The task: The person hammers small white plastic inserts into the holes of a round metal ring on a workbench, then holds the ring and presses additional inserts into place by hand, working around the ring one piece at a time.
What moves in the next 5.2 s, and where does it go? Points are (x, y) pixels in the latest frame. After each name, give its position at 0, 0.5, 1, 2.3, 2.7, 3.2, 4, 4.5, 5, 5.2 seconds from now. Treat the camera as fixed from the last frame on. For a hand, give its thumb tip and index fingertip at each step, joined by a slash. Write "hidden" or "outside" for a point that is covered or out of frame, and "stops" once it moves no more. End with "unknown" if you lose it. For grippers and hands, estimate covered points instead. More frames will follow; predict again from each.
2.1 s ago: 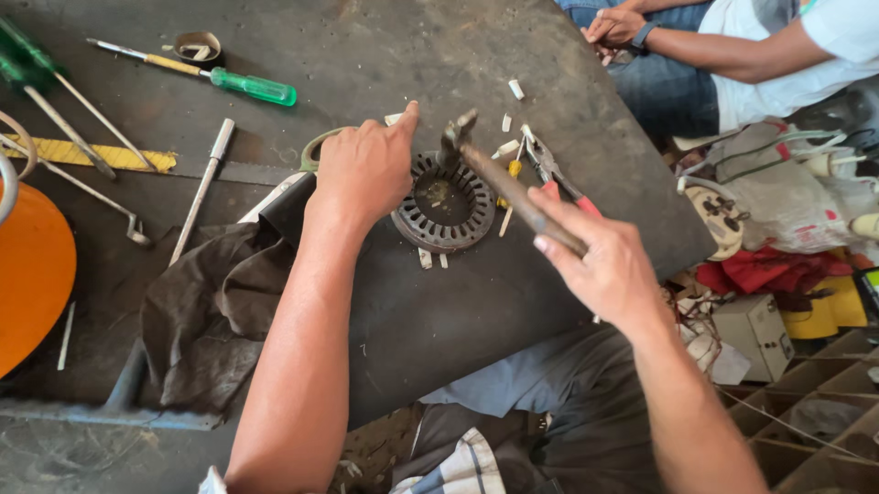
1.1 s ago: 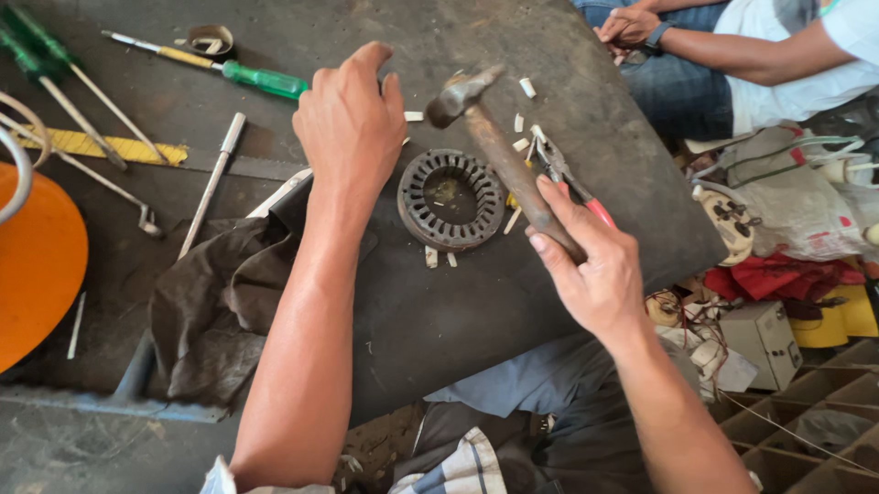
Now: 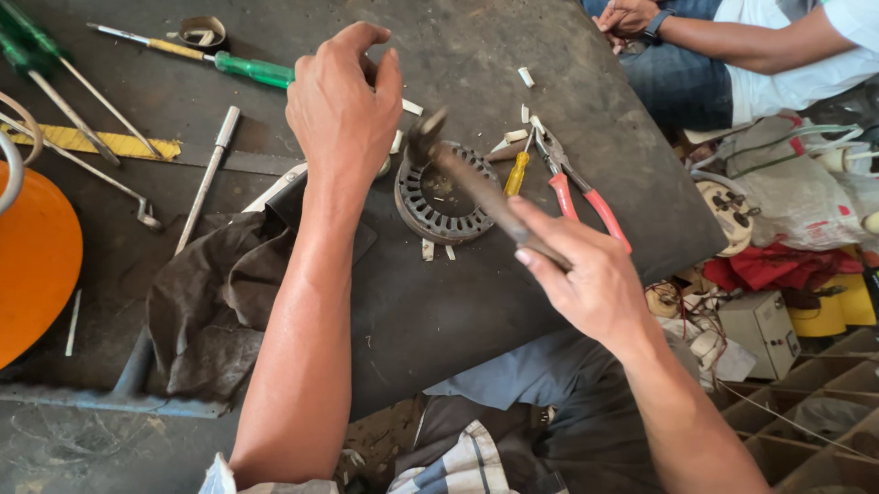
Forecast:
hammer with wooden handle: (481, 189) (485, 185) (477, 236) (492, 248) (505, 247) (525, 246) (531, 234) (530, 216) (560, 202) (531, 217)
left hand: (390, 55)/(382, 34) (390, 49)/(379, 30) (397, 55)/(389, 36) (433, 129)/(426, 109) (433, 131)/(424, 116) (437, 133)/(426, 110) (436, 131)/(422, 111) stops
right hand: (524, 256)/(522, 203) (532, 262)/(536, 205) (518, 293)/(514, 236) (527, 311)/(528, 259) (535, 312)/(541, 262) (570, 313)/(577, 265) (566, 296)/(573, 247) (566, 287)/(576, 239) (577, 268)/(594, 222) (557, 281)/(565, 233)

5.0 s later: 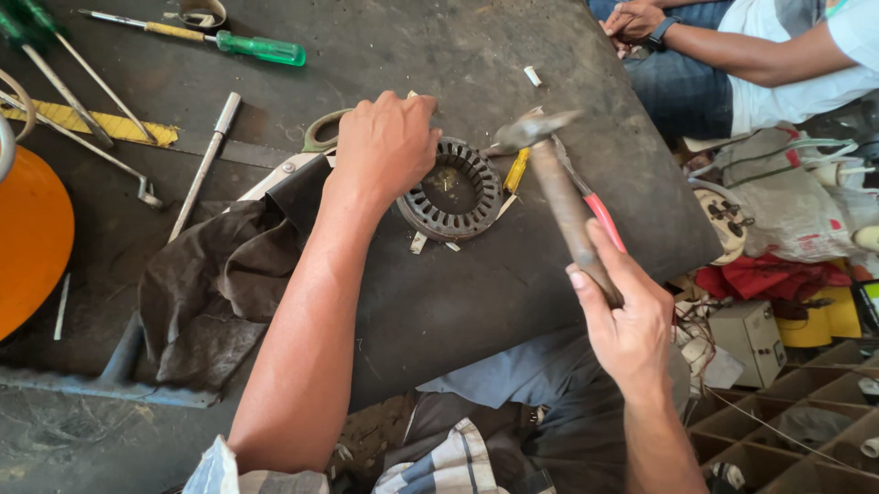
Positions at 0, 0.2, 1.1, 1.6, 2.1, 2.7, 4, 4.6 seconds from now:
hammer with wooden handle: (566, 203) (534, 217) (609, 174) stops
round slotted metal ring: (448, 188) (448, 188) (455, 190) (478, 181) (482, 188) (502, 190) (500, 199) (500, 198)
small dark flat file strip: hidden hidden (500, 148) (537, 129) (541, 192) hidden hidden hidden
left hand: (435, 133)/(425, 114) (435, 132)/(425, 112) (433, 147)/(454, 78) (467, 142)/(521, 49) (510, 161)/(532, 87) (531, 192)/(556, 135) (539, 190)/(546, 133) (534, 185)/(548, 127)
right hand: (574, 271)/(594, 225) (554, 283)/(564, 235) (505, 164)/(493, 139) (535, 121)/(535, 107) (546, 213)/(545, 191) (483, 244)/(479, 231) (493, 252)/(487, 224) (482, 253)/(478, 229)

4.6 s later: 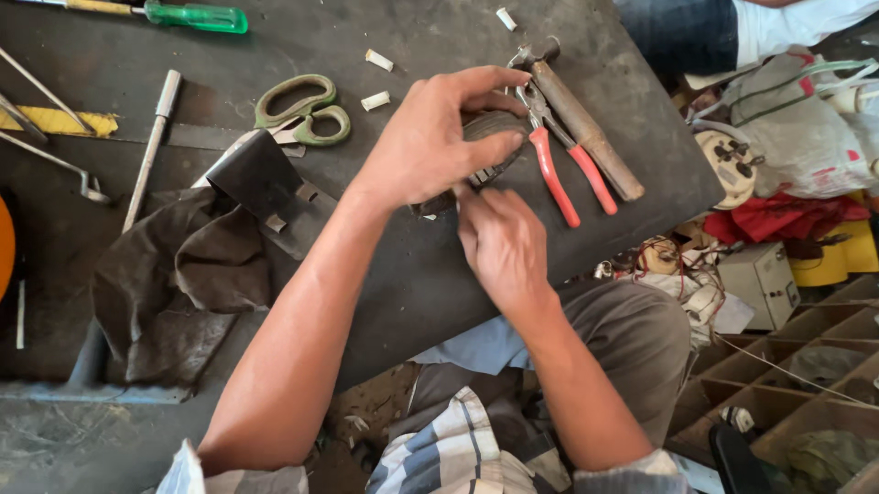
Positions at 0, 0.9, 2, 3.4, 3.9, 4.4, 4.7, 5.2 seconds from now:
round slotted metal ring: (471, 159) (470, 161) (467, 164) (457, 174) (459, 174) (457, 173) (460, 174) (449, 176)
left hand: (511, 142)/(523, 76) (503, 154)/(521, 80) (505, 162)/(527, 77) (481, 176)/(529, 110) (478, 177)/(531, 100) stops
right hand: (467, 220)/(460, 196) (460, 222)/(455, 207) (458, 226)/(450, 188) (447, 232)/(439, 208) (451, 238)/(439, 199) (442, 234)/(436, 213) (442, 237)/(436, 209) (447, 241)/(437, 200)

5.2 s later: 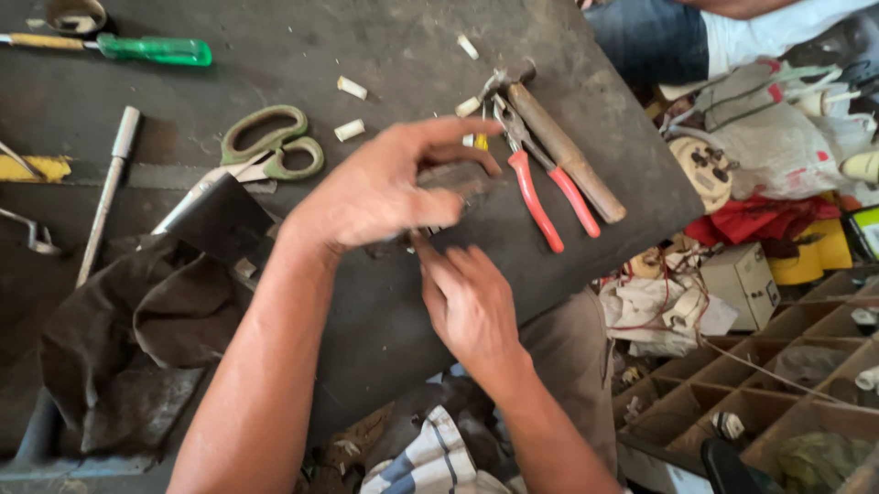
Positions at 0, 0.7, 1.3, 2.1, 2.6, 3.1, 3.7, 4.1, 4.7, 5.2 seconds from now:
round slotted metal ring: (429, 204) (429, 206) (429, 202) (440, 202) (437, 199) (442, 201) (449, 193) stops
left hand: (453, 210)/(503, 129) (452, 211)/(500, 128) (457, 204)/(500, 113) (470, 205)/(504, 111) (466, 200)/(495, 109) (478, 202)/(501, 106) (506, 171)/(500, 106) (509, 168)/(493, 104) (512, 168)/(490, 98) (508, 162)/(478, 75)
right hand: (431, 265)/(418, 224) (430, 266)/(418, 230) (432, 258)/(422, 223) (446, 263)/(432, 222) (449, 253)/(437, 222) (453, 262)/(438, 222) (466, 250)/(448, 208) (468, 245)/(449, 209) (469, 249)/(454, 214) (463, 242)/(448, 213)

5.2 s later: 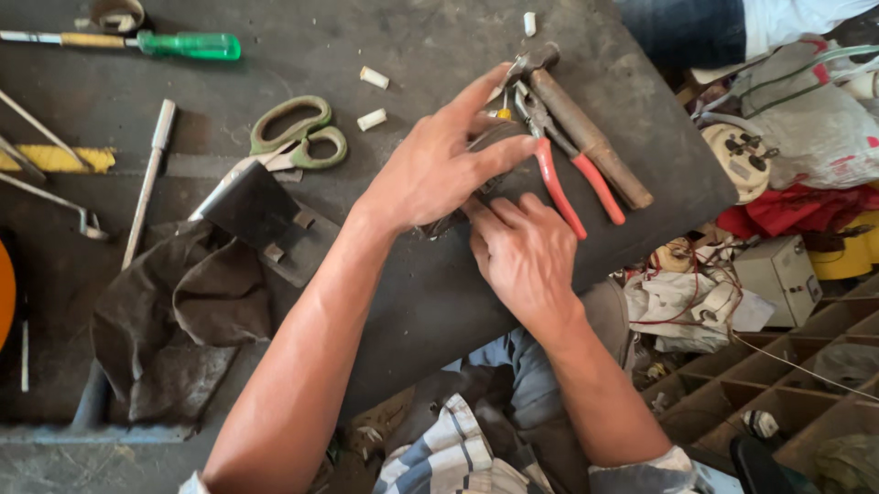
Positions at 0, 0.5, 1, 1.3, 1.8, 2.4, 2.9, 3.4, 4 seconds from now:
left hand: (530, 149)/(500, 62) (536, 153)/(508, 121) (528, 149)/(499, 126) (536, 147)/(505, 114) (535, 153)/(501, 128) (528, 156)/(494, 128) (525, 153)/(493, 125) (532, 152)/(502, 131) (534, 150)/(504, 126)
right hand: (484, 231)/(469, 203) (488, 236)/(487, 223) (480, 229)/(477, 219) (482, 234)/(479, 225) (481, 238)/(471, 209) (479, 237)/(469, 210) (475, 236)/(469, 219) (476, 238)/(468, 216) (481, 238)/(468, 211)

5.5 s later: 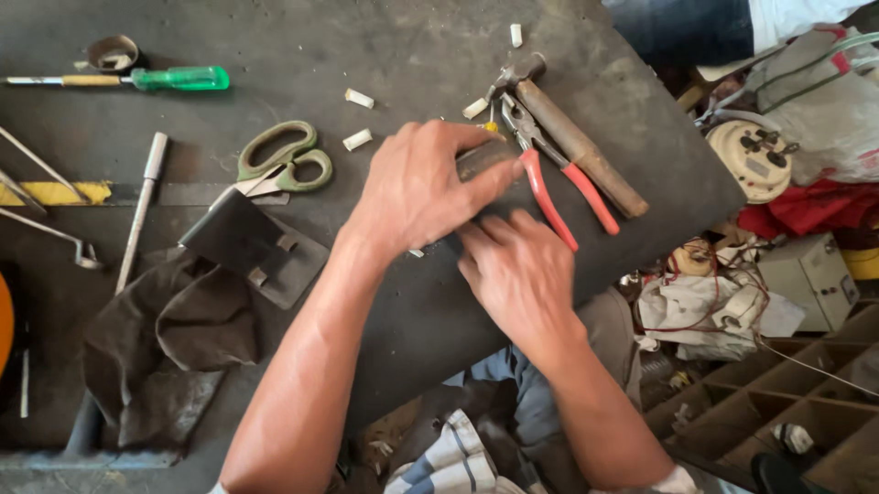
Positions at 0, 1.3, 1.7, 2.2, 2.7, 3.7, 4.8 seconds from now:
round slotted metal ring: (466, 188) (469, 193) (469, 192) (465, 190) (465, 193) (441, 207) (445, 206)
small dark flat file strip: hidden hidden hidden hidden hidden (553, 207) (545, 254)
left hand: (517, 169)/(492, 148) (521, 165)/(484, 145) (521, 169)/(487, 145) (519, 165)/(481, 142) (521, 168)/(483, 142) (474, 160)/(469, 127) (475, 171)/(476, 133)
right hand: (467, 257)/(461, 231) (476, 250)/(476, 246) (473, 256)/(470, 239) (470, 249)/(474, 246) (476, 257)/(468, 237) (554, 222)/(550, 192) (537, 241)/(542, 237)

